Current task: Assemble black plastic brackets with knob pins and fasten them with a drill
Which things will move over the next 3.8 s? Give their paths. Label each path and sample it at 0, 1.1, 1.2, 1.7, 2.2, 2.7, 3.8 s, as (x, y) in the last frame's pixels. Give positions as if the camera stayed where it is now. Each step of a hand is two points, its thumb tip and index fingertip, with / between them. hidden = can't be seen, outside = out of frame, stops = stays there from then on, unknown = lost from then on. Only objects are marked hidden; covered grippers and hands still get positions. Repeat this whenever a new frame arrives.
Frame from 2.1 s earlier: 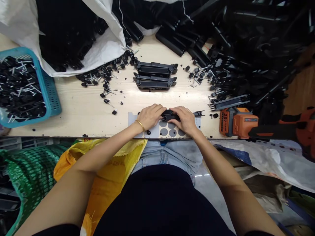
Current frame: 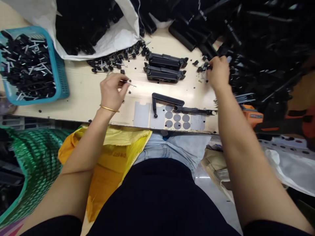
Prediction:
black folding bracket: (175, 104) (175, 102) (173, 101) (174, 103) (174, 104) (172, 105) (190, 113)
metal pin with black knob: (129, 83) (153, 92) (152, 92) (155, 94) (154, 96) hidden hidden
metal pin with black knob: (209, 67) (185, 100) (182, 101) (184, 102) (183, 103) hidden hidden
left hand: (130, 83)/(129, 82) (151, 91)/(156, 90) (150, 90)/(155, 89) (156, 97)/(158, 94) (155, 108)/(153, 85) (159, 108)/(150, 95) (183, 130)/(178, 124)
right hand: (208, 70)/(207, 67) (182, 102)/(181, 97) (182, 102)/(181, 98) (179, 114)/(183, 98) (180, 112)/(184, 95) (165, 102)/(154, 89) (205, 92)/(189, 103)

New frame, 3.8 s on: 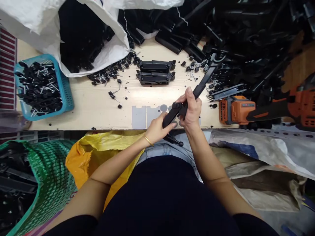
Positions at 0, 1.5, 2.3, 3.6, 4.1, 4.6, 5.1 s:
black folding bracket: (181, 108) (168, 113) (175, 131) (166, 148) (149, 126) (172, 109) (165, 85)
left hand: (177, 125)/(172, 121) (157, 111)/(167, 112) (160, 138)/(168, 132) (154, 149)/(161, 139) (138, 129)/(145, 104) (174, 113)/(171, 86) (174, 89)/(175, 73)
right hand: (189, 86)/(178, 99) (166, 95)/(164, 109) (167, 120)/(166, 131) (172, 151)/(180, 147) (159, 125)/(150, 142) (157, 87)/(154, 83) (180, 39)/(183, 41)

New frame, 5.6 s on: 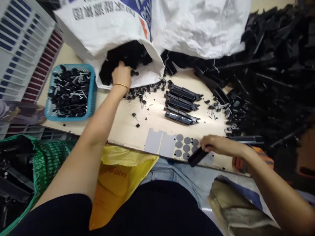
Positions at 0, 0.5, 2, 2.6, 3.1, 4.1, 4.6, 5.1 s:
black plastic bracket body: (198, 156) (196, 148) (181, 142) (181, 142) (179, 148) (179, 140) (186, 153) (184, 156)
short black plastic link: hidden (168, 137) (174, 137) (175, 138) hidden hidden (183, 178) (181, 181)
black forked plastic arm: hidden hidden hidden hidden hidden (209, 147) (216, 133) (208, 132)
left hand: (128, 73)/(131, 72) (171, 139)/(171, 135) (177, 135)/(179, 131) (177, 136)/(180, 132) (175, 149)/(186, 148) (178, 144)/(177, 139) (187, 158)/(186, 156) (183, 159)/(183, 156)
right hand: (203, 149)/(204, 152) (192, 145)/(208, 134) (180, 145)/(180, 130) (178, 145)/(180, 131) (255, 76)/(242, 88) (208, 153)/(216, 152) (199, 141)/(200, 146) (194, 142)/(197, 148)

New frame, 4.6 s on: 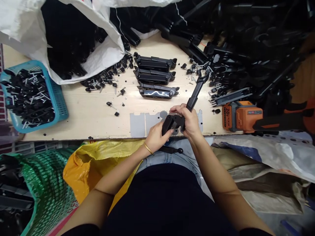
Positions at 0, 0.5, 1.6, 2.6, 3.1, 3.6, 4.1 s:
black plastic bracket body: (168, 125) (167, 128) (166, 115) (159, 114) (163, 114) (162, 113) (167, 118)
short black plastic link: (171, 150) (169, 153) (154, 129) (149, 124) (150, 125) (151, 124) hidden
black forked plastic arm: (195, 94) (186, 95) (192, 113) (198, 112) (198, 113) (199, 112) (194, 119)
metal pin with black knob: hidden hidden (196, 84) (177, 112) (177, 112) hidden hidden
metal pin with black knob: hidden hidden hidden (138, 110) (142, 114) (145, 113) hidden
left hand: (172, 130)/(171, 128) (169, 132)/(167, 129) (166, 115)/(170, 109) (140, 110)/(138, 108) (144, 114)/(143, 112) (144, 114)/(144, 112) (162, 123)/(170, 107)
right hand: (177, 108)/(180, 113) (170, 110)/(176, 116) (196, 88)/(200, 91) (175, 113)/(175, 113) (177, 117)/(175, 110) (177, 119)/(173, 108) (173, 122)/(171, 110)

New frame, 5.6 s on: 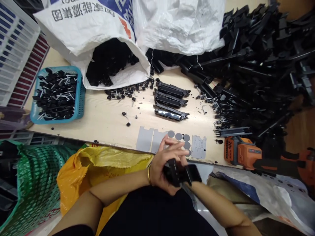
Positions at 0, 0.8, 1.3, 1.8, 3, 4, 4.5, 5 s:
black plastic bracket body: (180, 173) (173, 116) (169, 114) stops
black plastic bracket body: hidden hidden (239, 79) (195, 136) (178, 139) stops
short black plastic link: hidden hidden hidden (121, 84) (163, 132) (169, 133) stops
left hand: (186, 186)/(181, 159) (180, 122)/(183, 101) (122, 65)/(110, 54) (120, 84)/(118, 81) (164, 135)/(162, 130) (170, 134)/(169, 130) (172, 134)/(171, 132) (173, 135)/(174, 133)
right hand: (177, 143)/(166, 143) (183, 82)/(186, 75) (233, 79)/(236, 71) (203, 142)/(205, 135) (178, 142)/(179, 134) (177, 139)/(177, 131) stops

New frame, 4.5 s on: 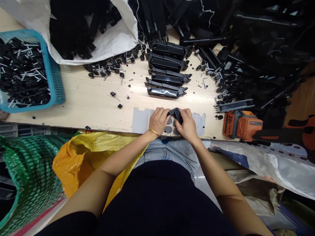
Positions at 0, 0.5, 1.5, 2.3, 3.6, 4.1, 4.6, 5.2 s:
black plastic bracket body: (178, 116) (178, 116) (179, 125) (176, 119) (181, 124) (186, 132) (183, 131) (169, 112)
short black plastic link: (170, 113) (169, 113) hidden hidden (175, 155) (182, 163) (173, 158) (153, 121)
black forked plastic arm: hidden hidden hidden outside (218, 115) (215, 114) (211, 116) (197, 113)
left hand: (170, 113)/(170, 111) (172, 114)/(173, 113) (169, 116)/(174, 110) (176, 120)/(178, 108) (178, 130)/(175, 126) (183, 141)/(180, 131) (176, 137)/(175, 129) (157, 102)/(161, 98)
right hand: (176, 119)/(174, 109) (176, 120)/(174, 109) (218, 105)/(250, 84) outside (208, 113)/(192, 120) (204, 114)/(197, 127) (203, 114)/(194, 125) (209, 67)/(206, 64)

